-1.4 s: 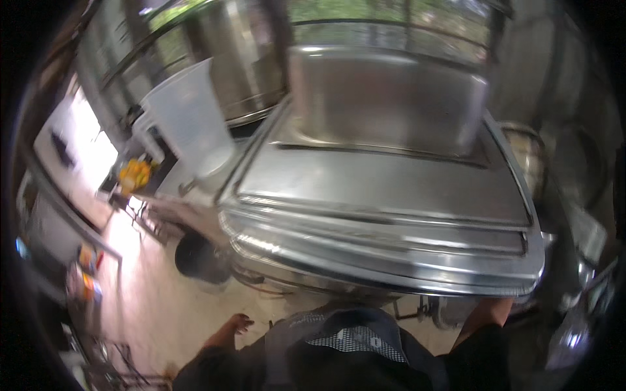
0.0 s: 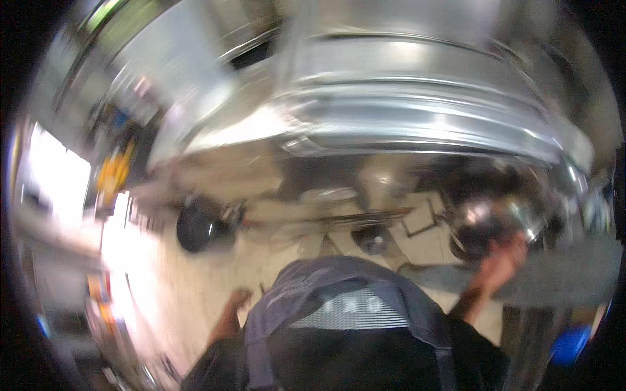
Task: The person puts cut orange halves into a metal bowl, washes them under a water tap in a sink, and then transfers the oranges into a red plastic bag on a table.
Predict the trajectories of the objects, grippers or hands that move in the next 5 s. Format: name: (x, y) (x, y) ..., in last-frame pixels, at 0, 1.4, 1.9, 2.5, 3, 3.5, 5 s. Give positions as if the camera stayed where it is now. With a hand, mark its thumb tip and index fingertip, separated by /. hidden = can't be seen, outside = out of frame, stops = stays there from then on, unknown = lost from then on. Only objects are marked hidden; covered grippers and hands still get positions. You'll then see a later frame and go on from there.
large metal bowl: (494, 213) (214, 224) (142, 162) (186, 154) (195, 162) stops
orange half: hidden hidden hidden hidden (114, 162) (145, 150) (150, 156)
left hand: (262, 284)/(261, 289) (119, 147)/(119, 137) (125, 96)/(126, 94) (103, 138)/(104, 136) (109, 155)/(112, 155) (133, 147)/(137, 146) (124, 155)/(126, 151)
right hand: (524, 244)/(521, 239) (172, 198)/(179, 196) (104, 174)/(105, 162) (163, 169)/(164, 165) (141, 152)/(145, 150) (136, 148)/(139, 143) (166, 126)/(167, 125)

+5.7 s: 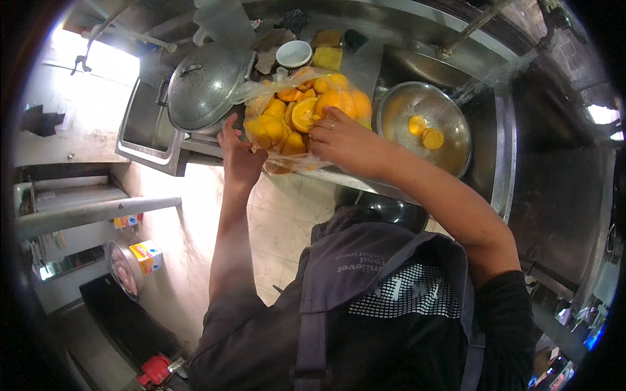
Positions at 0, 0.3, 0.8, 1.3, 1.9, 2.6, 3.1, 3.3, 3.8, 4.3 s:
clear plastic bag: (303, 119) (305, 119) (307, 116) (307, 116) (307, 116) (307, 116) (307, 116) (307, 116) (307, 118) (337, 105)
orange half: (335, 104) (335, 104) (335, 104) (384, 91) (439, 136) hidden hidden hidden hidden hidden
yellow-green orange half: (327, 137) (327, 137) (321, 140) (303, 131) (428, 110) (438, 118) (451, 112) (445, 124) hidden hidden
left hand: (264, 149)/(241, 119) (269, 143)/(254, 123) (315, 149)/(309, 124) (309, 137)/(291, 119) (426, 110)/(417, 94) (428, 121)/(418, 107) (399, 148)/(405, 127) (334, 117)/(326, 94) (288, 84)/(279, 69) (315, 47)/(317, 51)
right hand: (328, 154)/(315, 148) (359, 163)/(345, 156) (361, 136)/(353, 124) (380, 104)/(380, 72) (455, 122)/(459, 118) (439, 121)/(448, 109) (451, 123)/(463, 106) (452, 124)/(459, 106) (363, 121)/(366, 100) (344, 157)/(356, 121)

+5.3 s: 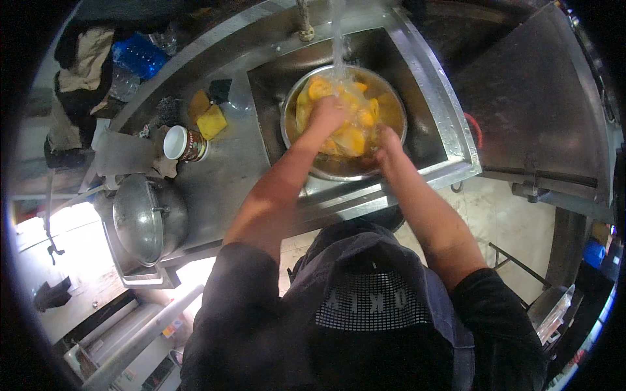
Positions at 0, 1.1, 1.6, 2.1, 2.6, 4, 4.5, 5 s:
clear plastic bag: (339, 117) (351, 96) (339, 88) (359, 112) (356, 125) (318, 98) (345, 100) (346, 92)
left hand: (345, 108)/(342, 104) (309, 50)/(310, 54) (290, 40)/(294, 40) (351, 100)/(357, 92) (333, 92)/(334, 82) (283, 59)/(308, 63) (331, 91)/(342, 91) (337, 95)/(340, 77)
right hand: (376, 120)/(369, 123) (391, 42)/(397, 55) (381, 34)/(384, 43) (373, 79)/(373, 74) (375, 96)/(379, 100) (346, 118)/(343, 92) (373, 64)/(365, 72) (369, 63)/(368, 56)

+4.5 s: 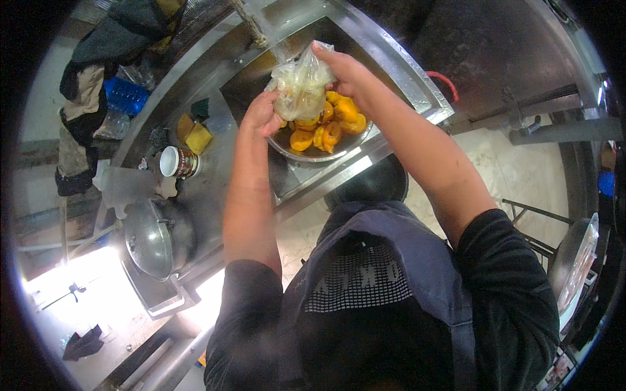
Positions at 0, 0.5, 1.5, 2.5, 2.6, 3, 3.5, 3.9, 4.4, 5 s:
clear plastic bag: (300, 88) (297, 80) (275, 91) (210, 189) stops
orange half: hidden hidden (314, 86) (280, 76) (278, 79) (288, 79) (217, 156) (201, 192) stops
pile of cut orange halves: (325, 123) (325, 123) (325, 123) (325, 123) (325, 123) (325, 123) (325, 123) (325, 123) (325, 123) (318, 109)
left hand: (283, 83)/(296, 81) (289, 84)/(288, 69) (255, 82)/(268, 73) (243, 115)/(238, 106) (268, 89)/(261, 81) (275, 77)/(272, 72) (204, 152)/(203, 148) (192, 187)/(186, 176) (307, 111)/(311, 98) (307, 113)/(297, 95)
right hand: (310, 48)/(308, 57) (302, 46)/(301, 42) (328, 80)/(307, 72) (280, 69)/(274, 69) (281, 73)/(275, 66) (289, 71)/(282, 66) (281, 96)/(278, 98) (302, 78)/(306, 81) (340, 102)/(341, 102) (343, 99)/(347, 96)

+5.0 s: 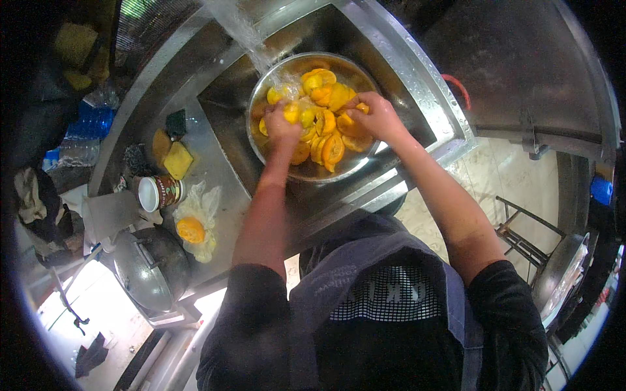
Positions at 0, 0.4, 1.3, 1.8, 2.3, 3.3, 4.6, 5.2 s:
left hand: (302, 120)/(291, 99) (316, 97)/(306, 85) (320, 159)/(315, 141) (339, 157)/(332, 143) (292, 107)/(287, 103) (286, 97)/(286, 90) (314, 88)/(316, 85) (320, 141)/(321, 112)
right hand: (349, 112)/(353, 107) (317, 70)/(296, 83) (332, 104)/(327, 98) (352, 121)/(356, 108) (324, 115)/(325, 96) (312, 105)/(310, 82) (318, 82)/(313, 84) (353, 140)/(335, 124)

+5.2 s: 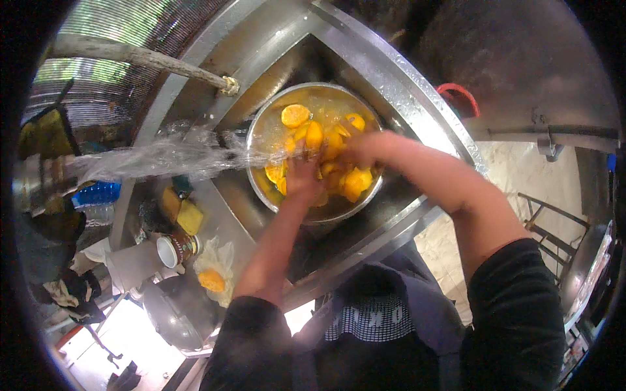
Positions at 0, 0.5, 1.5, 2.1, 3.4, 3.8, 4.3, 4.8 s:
pile of cut orange halves: (319, 154) (329, 156) (317, 166) (322, 163) (315, 160) (305, 159) (308, 161) (312, 152)
left hand: (324, 182)/(321, 153) (295, 126)/(301, 136) (275, 161)/(277, 164) (292, 140)/(299, 141) (287, 160)/(300, 160) (295, 150)/(284, 139) (279, 160)/(290, 159) (298, 157)/(302, 153)
right hand: (358, 176)/(338, 162) (331, 112)/(332, 118) (330, 123)/(344, 108) (323, 106)/(312, 121) (345, 109)/(325, 119) (318, 146)/(325, 140) (322, 130)/(321, 138) (316, 151)/(316, 152)

